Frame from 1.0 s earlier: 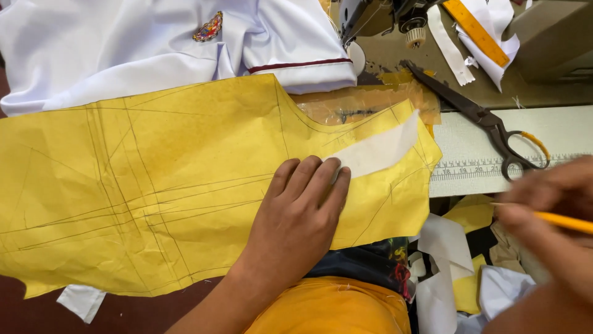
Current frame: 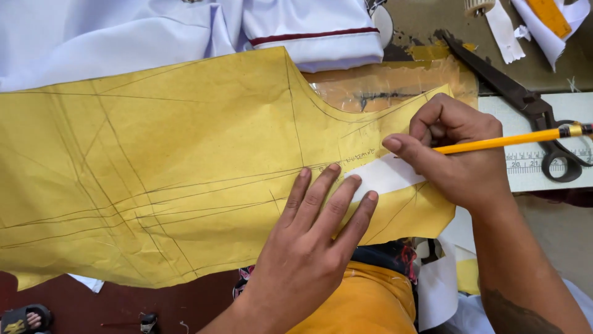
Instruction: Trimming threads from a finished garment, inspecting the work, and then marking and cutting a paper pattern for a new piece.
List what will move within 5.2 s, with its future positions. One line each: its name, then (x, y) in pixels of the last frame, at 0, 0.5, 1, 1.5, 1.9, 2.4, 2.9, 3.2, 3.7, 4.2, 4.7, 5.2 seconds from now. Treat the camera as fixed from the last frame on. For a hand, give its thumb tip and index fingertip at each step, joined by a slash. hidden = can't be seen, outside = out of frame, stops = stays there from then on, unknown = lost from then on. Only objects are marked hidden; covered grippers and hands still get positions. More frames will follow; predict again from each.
yellow pencil: (496, 143) (457, 162) (446, 173) (449, 177) (435, 178) (446, 158) (458, 155) (466, 156) (462, 159) (474, 157) (480, 173) outside
white fabric strip: (389, 173) (368, 185) (366, 184) (369, 188) (362, 175) (368, 177) (373, 177) (375, 177) (375, 175) (376, 173) (378, 175) (424, 183)
left hand: (345, 223)/(371, 197) (363, 247)/(371, 195) (366, 243)/(374, 195) (368, 242)/(376, 194) (370, 235)/(375, 185) (373, 229)/(376, 185) (373, 228)/(377, 187) (374, 227)/(377, 184) (375, 225)/(380, 181) (377, 222)/(381, 180) (370, 228)/(382, 184) (380, 203)/(371, 159)
right hand: (387, 138)/(418, 146) (357, 162)/(398, 175) (356, 162)/(395, 184) (352, 170)/(388, 185) (364, 177)/(388, 170) (366, 156)/(402, 183) (370, 154)/(405, 181) (369, 155)/(406, 183) (372, 151)/(410, 181) (381, 145)/(416, 182) (381, 143)/(420, 179) (535, 113)/(563, 110)

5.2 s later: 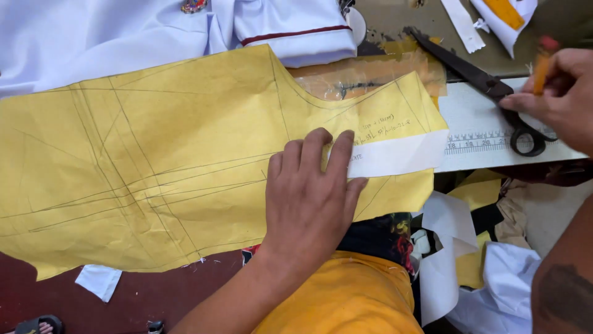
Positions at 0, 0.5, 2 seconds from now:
yellow pencil: (541, 71) (544, 47) (544, 47)
white fabric strip: (394, 156) (381, 159) (330, 149)
black tailor's scissors: (491, 88) (493, 89) (404, 244)
left hand: (359, 179)/(345, 136) (355, 186)/(341, 142) (336, 161)/(350, 101)
right hand: (505, 99)/(529, 94) (522, 141)/(522, 113) (413, 299)/(409, 258)

